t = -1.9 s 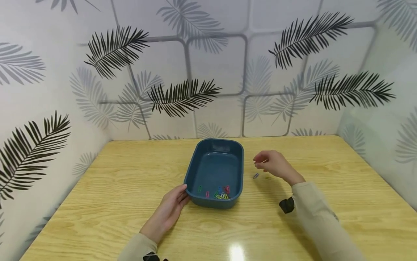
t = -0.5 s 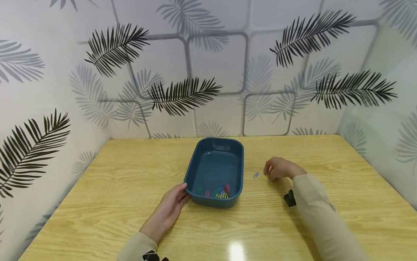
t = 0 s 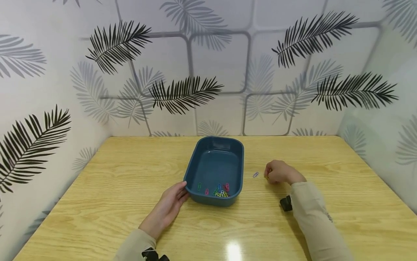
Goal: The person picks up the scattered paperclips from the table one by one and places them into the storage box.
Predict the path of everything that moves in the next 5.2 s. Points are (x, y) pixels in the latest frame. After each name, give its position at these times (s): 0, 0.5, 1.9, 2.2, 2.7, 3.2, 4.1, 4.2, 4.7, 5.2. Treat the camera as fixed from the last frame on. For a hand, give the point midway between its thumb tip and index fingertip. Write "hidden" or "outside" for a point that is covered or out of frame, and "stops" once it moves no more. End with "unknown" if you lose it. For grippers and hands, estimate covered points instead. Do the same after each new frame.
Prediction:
yellow paperclip: hidden (264, 182) (243, 175) (240, 174) (234, 179) (230, 184) hidden hidden hidden hidden
right hand: (265, 174) (260, 176) (241, 170) (238, 170) (232, 175) (229, 179) (226, 176) (229, 172) (248, 159) (254, 171)

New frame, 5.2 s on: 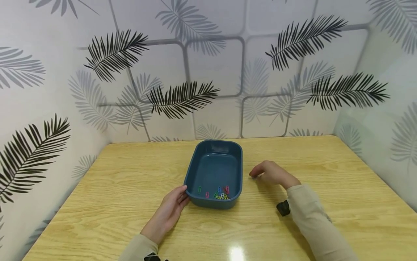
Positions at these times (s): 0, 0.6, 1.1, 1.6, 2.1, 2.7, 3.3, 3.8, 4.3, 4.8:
purple paperclip: hidden hidden (261, 184) (261, 184) (261, 176) (258, 169) (253, 167) (249, 166) (236, 172) (230, 174)
right hand: (253, 172) (256, 179) (258, 178) (259, 179) (258, 173) (254, 165) (250, 164) (246, 163) (235, 167) (228, 170)

